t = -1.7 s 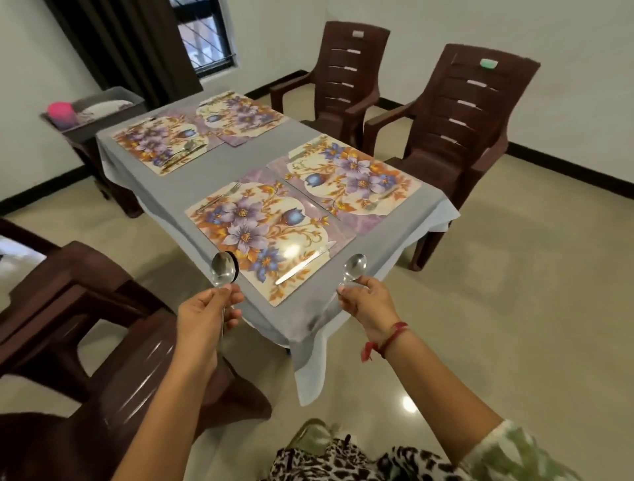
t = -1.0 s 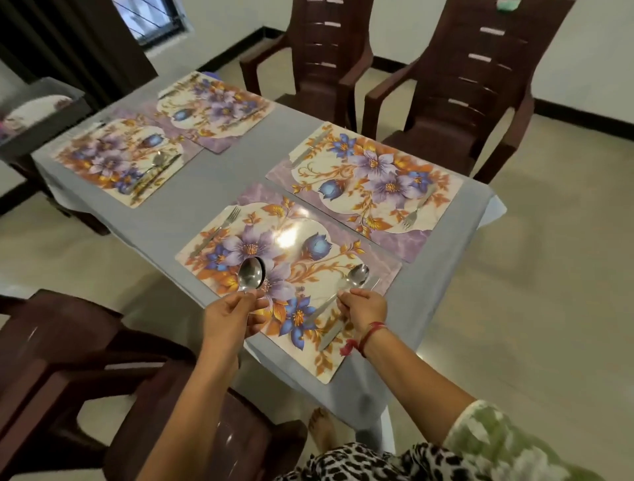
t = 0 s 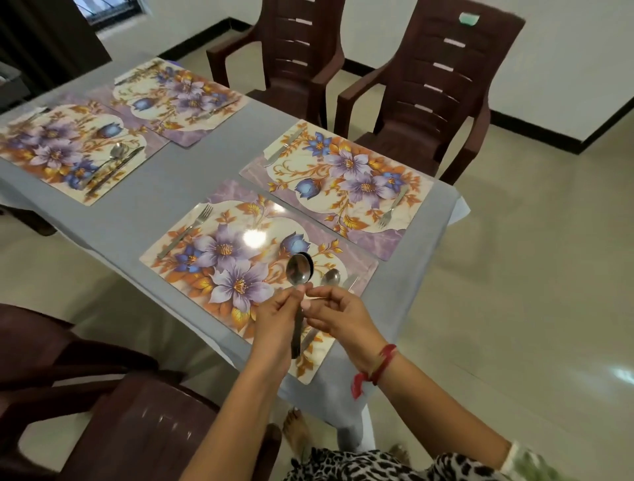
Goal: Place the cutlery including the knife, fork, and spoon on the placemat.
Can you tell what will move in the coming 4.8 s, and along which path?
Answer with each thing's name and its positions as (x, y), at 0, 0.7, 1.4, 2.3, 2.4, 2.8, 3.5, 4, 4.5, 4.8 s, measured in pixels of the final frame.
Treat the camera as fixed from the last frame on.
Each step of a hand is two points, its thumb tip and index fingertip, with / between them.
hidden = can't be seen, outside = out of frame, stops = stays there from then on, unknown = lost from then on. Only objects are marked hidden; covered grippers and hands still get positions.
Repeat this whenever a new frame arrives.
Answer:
steel spoon: (299, 293) (537, 270) (520, 139) (356, 117) (347, 122) (316, 133) (292, 149) stops
steel spoon: (298, 296) (499, 276) (458, 138) (344, 129) (336, 133) (302, 147) (288, 174) (332, 139) (483, 79) (539, 60)
left hand: (301, 287)/(313, 284) (499, 271)/(512, 267) (482, 130)/(466, 142) (348, 124)/(354, 127) (339, 130)/(347, 132) (306, 144)/(315, 145) (294, 175)/(301, 170) (332, 145)/(341, 137) (481, 73)/(480, 66) (536, 55)/(534, 51)
right hand: (302, 303)/(305, 293) (532, 281)/(526, 275) (512, 146)/(510, 143) (364, 107)/(363, 103) (357, 113)/(355, 113) (325, 120)/(318, 124) (302, 136)/(300, 141) (337, 112)/(333, 114) (497, 101)/(490, 98) (542, 72)/(548, 67)

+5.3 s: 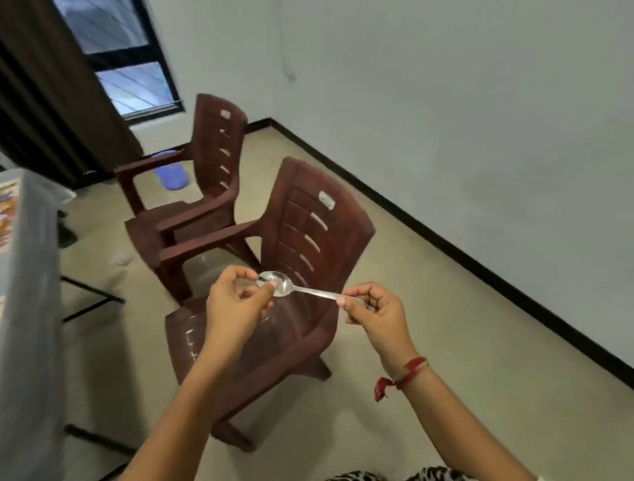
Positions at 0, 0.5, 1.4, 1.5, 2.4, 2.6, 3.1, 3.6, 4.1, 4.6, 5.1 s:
steel spoon: (302, 290) (406, 179) (326, 88) (319, 81) (195, 61) (167, 63) (101, 82) (25, 103) outside outside outside
left hand: (272, 281)/(258, 279) (383, 165)/(379, 166) (315, 82)/(315, 84) (306, 72)/(308, 77) (178, 59)/(180, 62) (157, 64)/(154, 66) (108, 91)/(107, 93) (46, 106)/(46, 105) (10, 131)/(11, 131) outside outside
right hand: (339, 299)/(342, 297) (428, 192)/(424, 198) (333, 91)/(337, 91) (324, 86)/(330, 83) (199, 61)/(202, 65) (171, 64)/(174, 65) (105, 82)/(106, 80) (30, 99)/(25, 100) outside outside outside

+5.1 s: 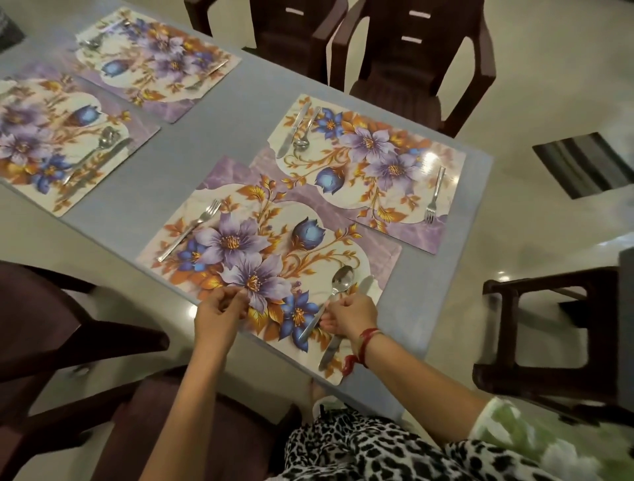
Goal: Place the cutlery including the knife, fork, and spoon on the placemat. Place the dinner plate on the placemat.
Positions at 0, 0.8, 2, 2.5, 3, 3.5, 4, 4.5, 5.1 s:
left hand: (243, 292)/(245, 291) (258, 282)/(257, 278) outside outside outside outside outside outside outside
right hand: (333, 306)/(326, 310) (351, 290)/(353, 301) outside outside outside outside outside outside outside

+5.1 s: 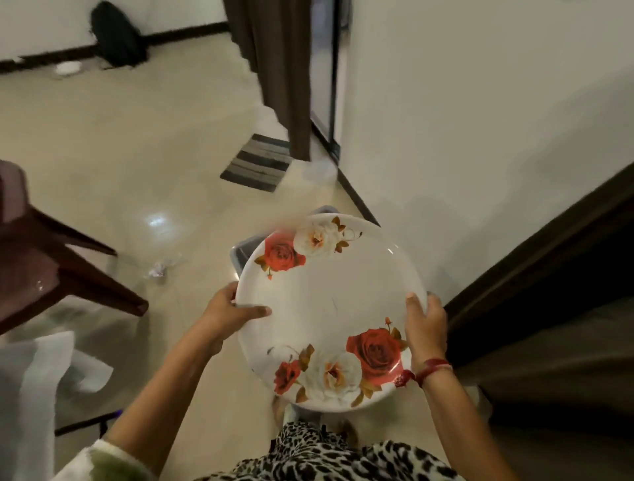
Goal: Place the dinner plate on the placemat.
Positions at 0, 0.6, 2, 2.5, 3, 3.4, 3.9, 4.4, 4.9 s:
white rose-patterned plate: hidden (140, 399) outside outside outside outside outside stops
white rose-patterned plate: hidden (126, 410) outside outside outside outside outside outside outside
stack of white rose-patterned plates: (332, 311) (138, 395) outside outside outside outside outside outside outside
left hand: (270, 309)/(258, 287) outside outside outside outside outside outside outside outside
right hand: (413, 292)/(414, 292) (207, 305)/(210, 309) outside outside outside outside outside outside outside

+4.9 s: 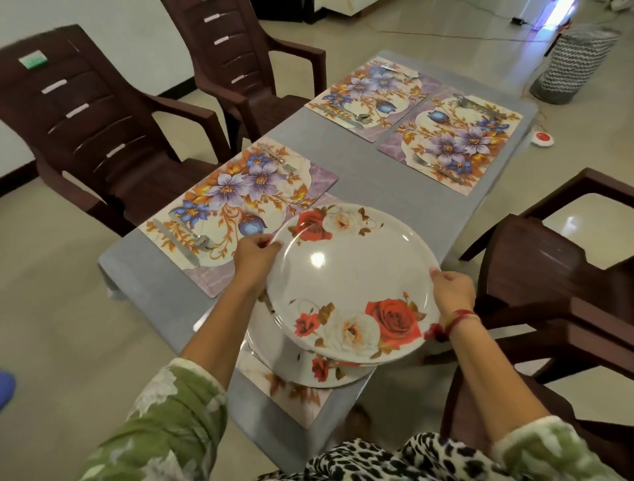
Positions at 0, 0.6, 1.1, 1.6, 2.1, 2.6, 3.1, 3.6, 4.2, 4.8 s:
white rose-patterned plate: (353, 288) (367, 265) (407, 227) (465, 150) (464, 139) stops
stack of white rose-patterned plates: (354, 283) (368, 261) (409, 223) (468, 145) (467, 133) (467, 133) (475, 121) (432, 111) (283, 212) (278, 231)
left hand: (281, 239)/(282, 238) (272, 230)/(270, 218) (327, 190)/(323, 180) (418, 122)/(415, 117) (422, 115)/(415, 112) (422, 118)/(420, 113) (425, 101)/(424, 96) (379, 89)/(373, 81) (180, 215)/(172, 202) (176, 242)/(158, 232)
right hand: (436, 267)/(428, 283) (459, 232)/(461, 236) (494, 200)/(494, 201) (522, 135)/(523, 132) (513, 127)/(513, 125) (513, 126)/(514, 128) (528, 113)/(526, 114) (481, 104)/(484, 98) (340, 175)/(338, 164) (332, 180)/(326, 178)

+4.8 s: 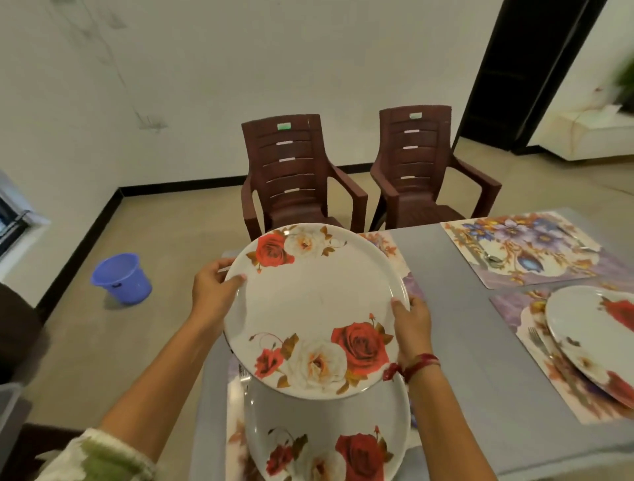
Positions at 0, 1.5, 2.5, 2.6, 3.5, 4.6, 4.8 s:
stack of white rose-patterned plates: (316, 310) hidden hidden hidden hidden hidden outside
left hand: (243, 273)/(239, 260) outside unknown

